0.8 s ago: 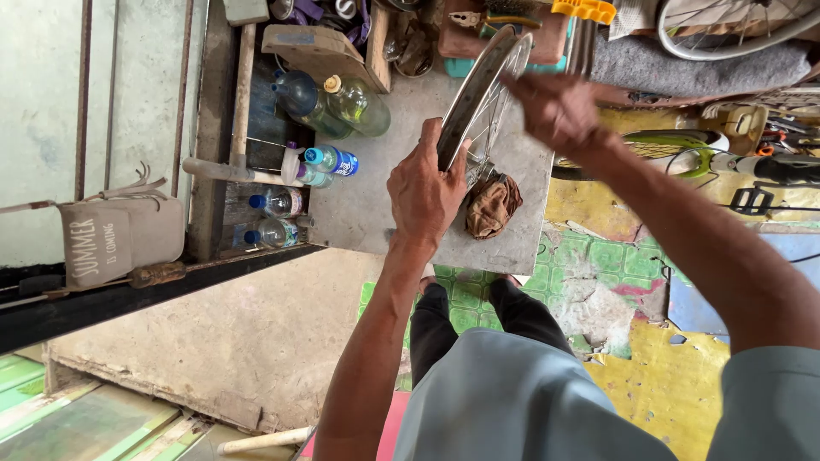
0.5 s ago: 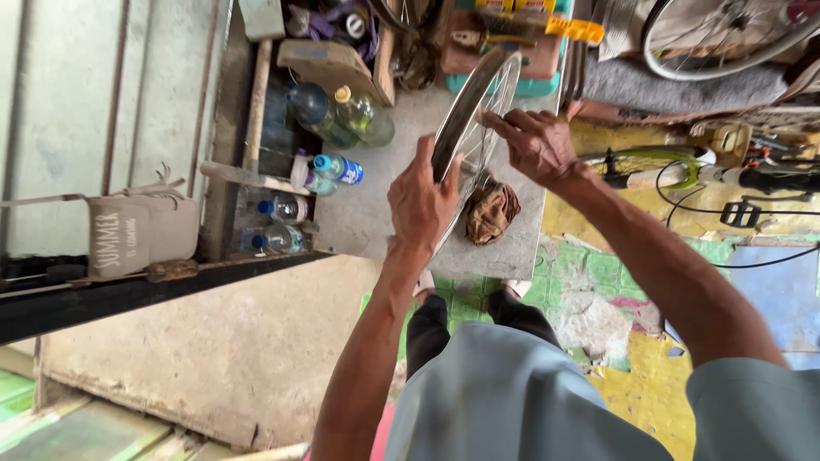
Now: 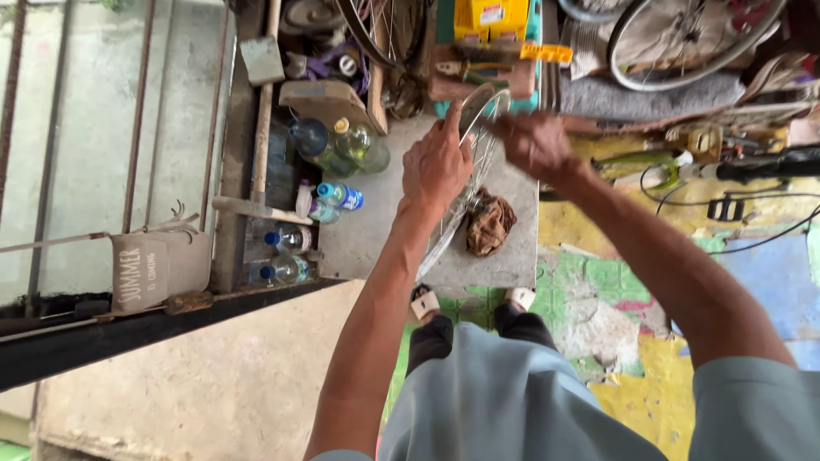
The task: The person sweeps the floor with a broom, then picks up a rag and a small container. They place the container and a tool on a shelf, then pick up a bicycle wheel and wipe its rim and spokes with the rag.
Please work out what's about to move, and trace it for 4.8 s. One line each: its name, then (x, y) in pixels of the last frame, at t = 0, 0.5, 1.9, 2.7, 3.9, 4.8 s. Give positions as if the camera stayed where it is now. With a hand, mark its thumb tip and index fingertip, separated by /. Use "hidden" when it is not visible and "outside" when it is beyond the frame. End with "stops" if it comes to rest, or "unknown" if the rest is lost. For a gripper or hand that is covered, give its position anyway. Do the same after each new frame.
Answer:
silver spoked bicycle wheel without tire: (461, 177) (449, 181) (450, 186) (446, 188) (440, 194) (440, 195)
small pale scrubbing scrap: (483, 116) (493, 94) (472, 168) (464, 151) (468, 172) (459, 178)
left hand: (469, 141)/(452, 101) (452, 141)/(434, 102) (454, 153)/(437, 111) (439, 155)/(421, 113) (425, 162)/(402, 124) (425, 166)/(402, 128)
right hand: (502, 134)/(484, 128) (512, 128)/(493, 113) (483, 177)/(466, 159) (476, 170)/(461, 151) (481, 187)/(471, 168) (471, 189)/(455, 176)

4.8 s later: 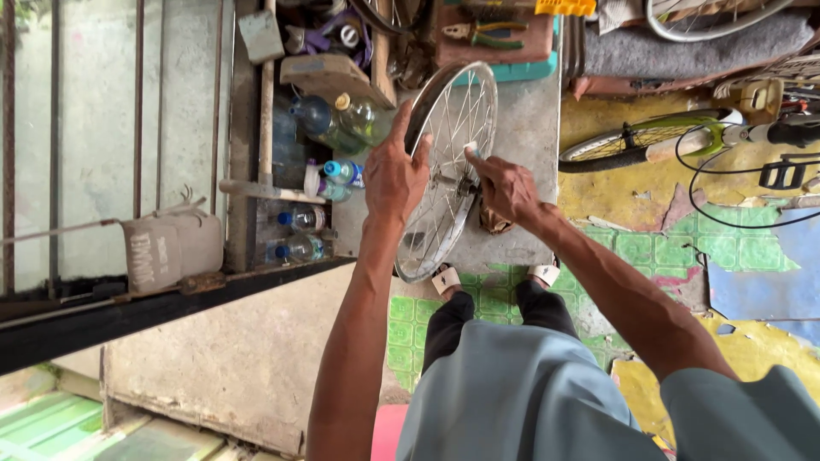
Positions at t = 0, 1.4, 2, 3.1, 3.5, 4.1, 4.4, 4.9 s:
silver spoked bicycle wheel without tire: (445, 170) (469, 166) (464, 164) (451, 169) (451, 167) (455, 166) (457, 167) (465, 165)
small pale scrubbing scrap: (470, 150) (486, 148) (509, 118) (502, 102) (496, 127) (486, 133) (484, 144) (498, 121)
left hand: (428, 139)/(403, 100) (467, 143)/(453, 97) (458, 139)/(443, 93) (438, 147)/(420, 102) (438, 146)/(420, 104) (444, 148)/(429, 103) (447, 146)/(431, 99) (460, 147)/(443, 101)
right hand: (484, 162)/(466, 148) (503, 153)/(480, 140) (519, 140)/(507, 114) (521, 123)/(504, 101) (513, 143)/(492, 127) (509, 142)/(488, 124) (505, 150)/(484, 137) (515, 136)/(496, 121)

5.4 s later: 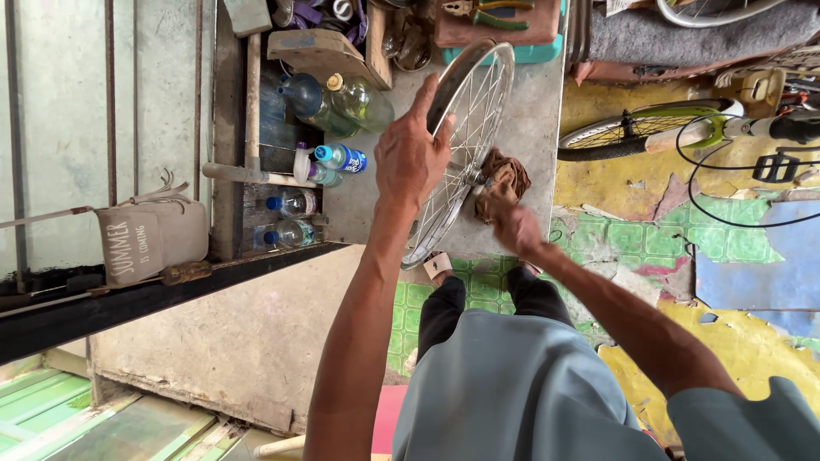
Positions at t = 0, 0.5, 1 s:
silver spoked bicycle wheel without tire: (459, 151) (443, 146) (438, 148)
small pale scrubbing scrap: (473, 172) (455, 225) (438, 252)
left hand: (450, 121)/(429, 73) (426, 94)/(398, 55) (421, 94)/(393, 55)
right hand: (496, 205)/(482, 191) (464, 244)/(453, 218) (450, 270)/(439, 248)

